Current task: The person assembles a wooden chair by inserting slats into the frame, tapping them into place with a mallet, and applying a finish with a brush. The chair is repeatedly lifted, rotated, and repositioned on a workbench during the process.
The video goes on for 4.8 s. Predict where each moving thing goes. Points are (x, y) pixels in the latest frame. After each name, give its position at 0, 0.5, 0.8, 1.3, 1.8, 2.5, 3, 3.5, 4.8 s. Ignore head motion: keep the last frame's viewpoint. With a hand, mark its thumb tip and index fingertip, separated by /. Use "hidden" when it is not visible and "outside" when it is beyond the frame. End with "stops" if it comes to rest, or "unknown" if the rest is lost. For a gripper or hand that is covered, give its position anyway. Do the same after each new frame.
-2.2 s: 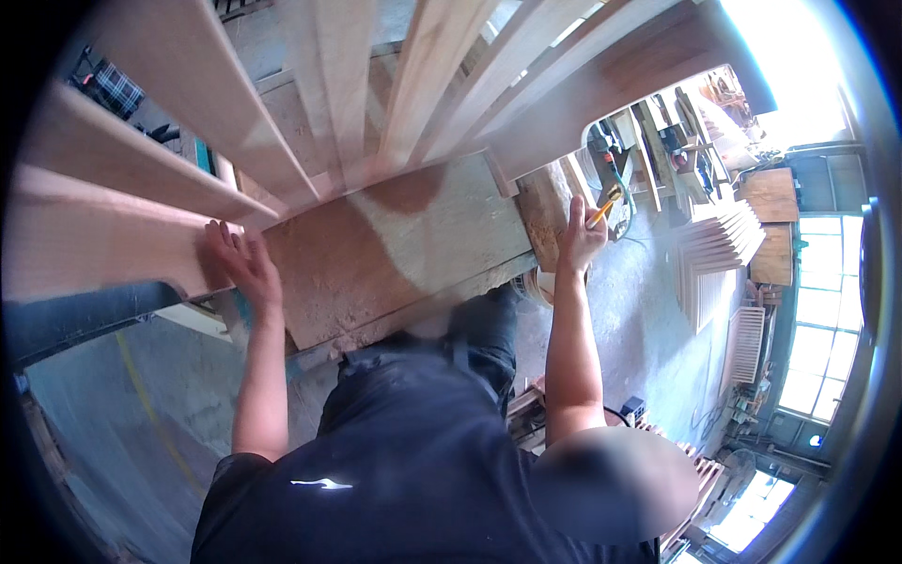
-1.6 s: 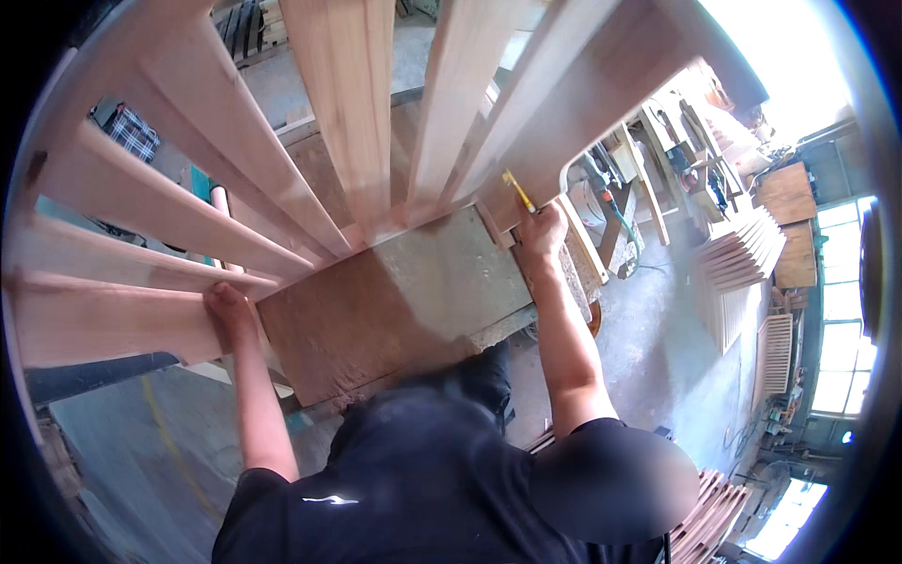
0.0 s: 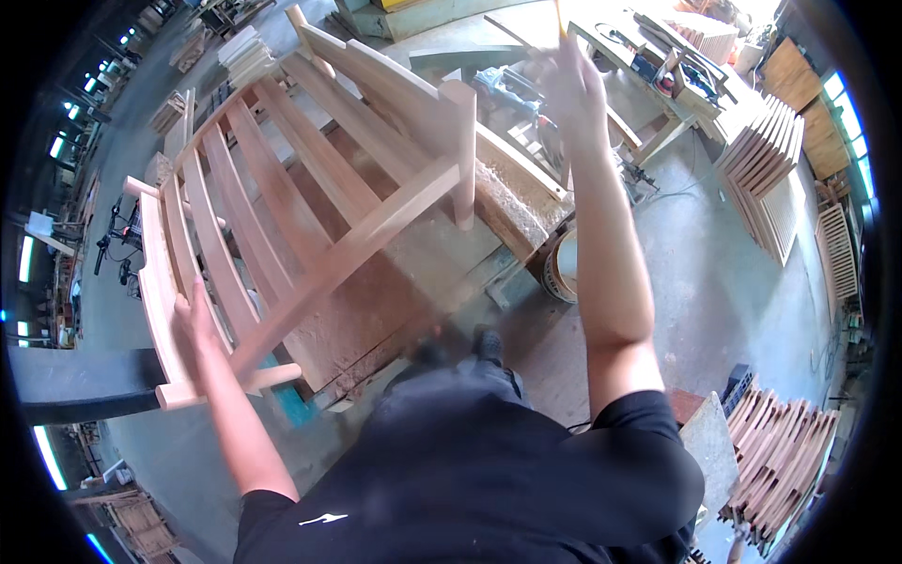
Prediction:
slatted wooden chair frame: (279, 197) (292, 205) (289, 201) (271, 196) (272, 198) (269, 199) (256, 206) (267, 198) (273, 196)
small yellow brush: (561, 20) (467, 212) (466, 209) (426, 287) (253, 377) (225, 388) (247, 389) (261, 377) (527, 238)
left hand: (201, 275)/(189, 284) (273, 295)/(251, 287) (275, 291)/(257, 288) (295, 283)/(269, 259) (322, 289)/(305, 264) (332, 337)/(335, 308) (309, 309)/(313, 278) (314, 305)/(318, 277) (299, 288)/(271, 268)
right hand: (561, 47)/(532, 68) (485, 243)/(482, 234) (482, 238)/(480, 231) (445, 307)/(442, 310) (289, 406)/(286, 394) (236, 389)/(227, 362) (271, 391)/(264, 371) (283, 397)/(277, 379) (531, 271)/(533, 269)

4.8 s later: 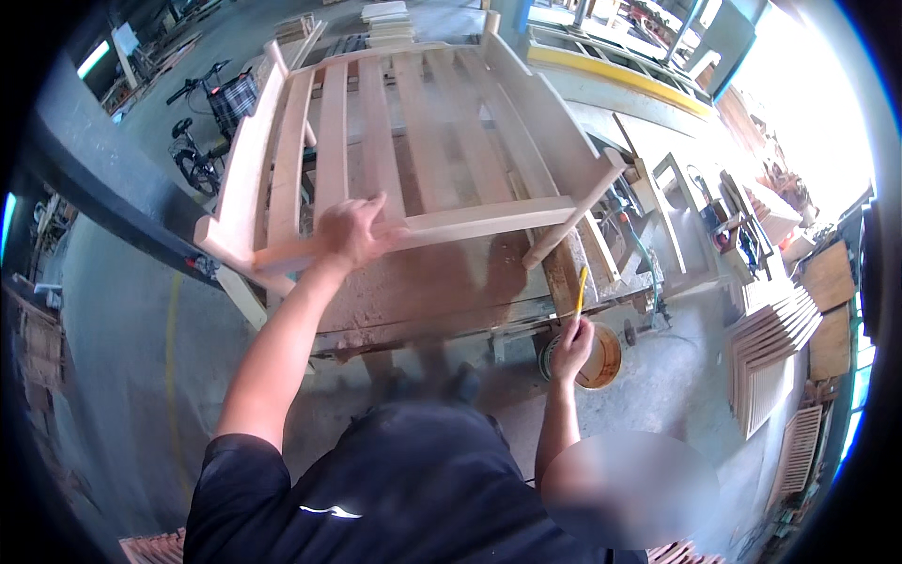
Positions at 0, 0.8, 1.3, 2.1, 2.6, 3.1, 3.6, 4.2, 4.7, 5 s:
slatted wooden chair frame: (416, 141) (416, 141) (420, 141) (382, 119) (403, 119) (425, 109) (420, 28) (418, 18) (372, 19) (377, 7)
left hand: (401, 224)/(381, 193) (340, 194)/(305, 181) (298, 290)/(238, 285) (279, 247)/(266, 240) (257, 266)/(247, 264) (235, 252)/(227, 249) (215, 106)/(205, 116) (222, 80)/(212, 82) (232, 58)/(222, 60) (237, 51)/(222, 50)
right hand: (573, 320)/(572, 321) (589, 263)/(583, 271) (564, 251)/(579, 227) (558, 208)/(562, 195) (554, 210)/(564, 197) (585, 209)/(592, 194) (580, 112)/(604, 97) (622, 132)/(612, 139) (598, 278)/(602, 278) (601, 268)/(602, 284)

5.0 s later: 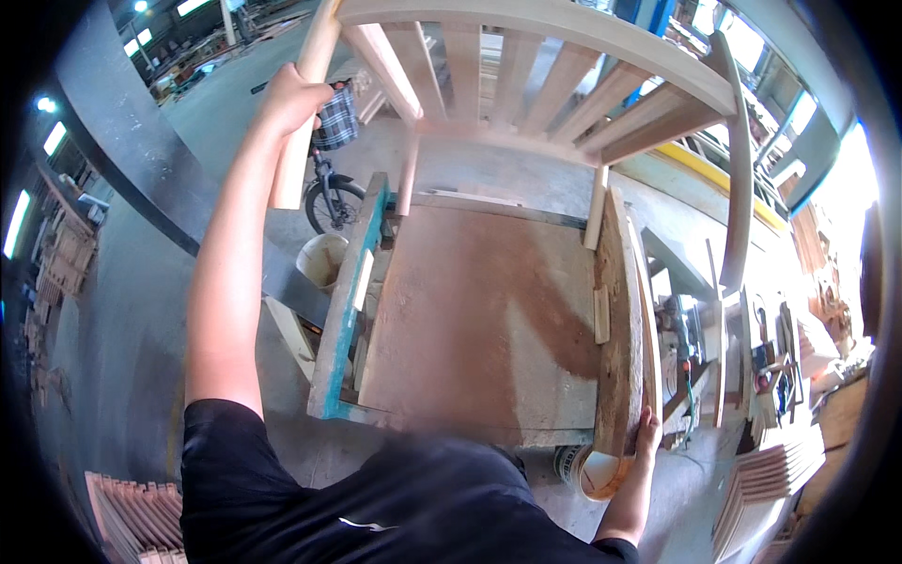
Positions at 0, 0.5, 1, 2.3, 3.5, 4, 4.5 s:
slatted wooden chair frame: (514, 78) (510, 82) (513, 70) (503, 88) (527, 86) (554, 99) (507, 218)
small yellow brush: hidden hidden (439, 184) (500, 184) (583, 187) (640, 368) hidden
left hand: (333, 90)/(315, 80) (328, 82)/(313, 75) (321, 101)/(302, 86) (281, 105)/(266, 92) (290, 98)/(281, 88) (308, 118)/(294, 112) (306, 327)/(295, 316)
right hand: (647, 408)/(642, 421) (637, 376)/(634, 379) (446, 196)/(446, 206) (497, 187)/(488, 189) (587, 206)/(579, 205) (646, 388)/(642, 395) (738, 377)/(728, 349)

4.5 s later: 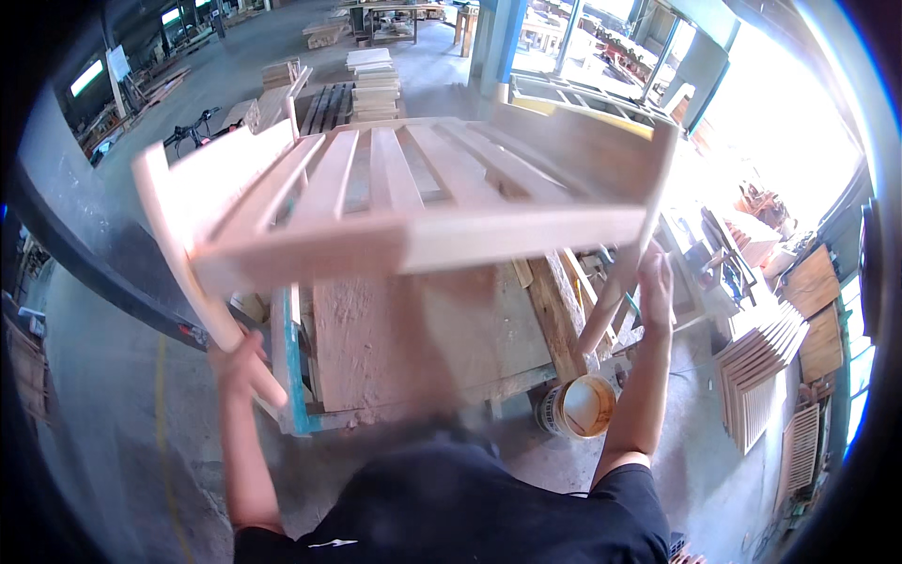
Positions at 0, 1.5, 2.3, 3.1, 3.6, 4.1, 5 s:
slatted wooden chair frame: (397, 176) (445, 282) (490, 366) (798, 447) (811, 424) (802, 441) (790, 512)
left hand: (256, 335)/(243, 329) (414, 245)/(391, 251) (420, 357)/(392, 341) unknown
right hand: (659, 253)/(642, 238) (502, 325)/(517, 300) (527, 445)/(544, 439) (746, 480)/(769, 461) (784, 453)/(783, 459) (777, 472)/(768, 480) (777, 521)/(771, 526)

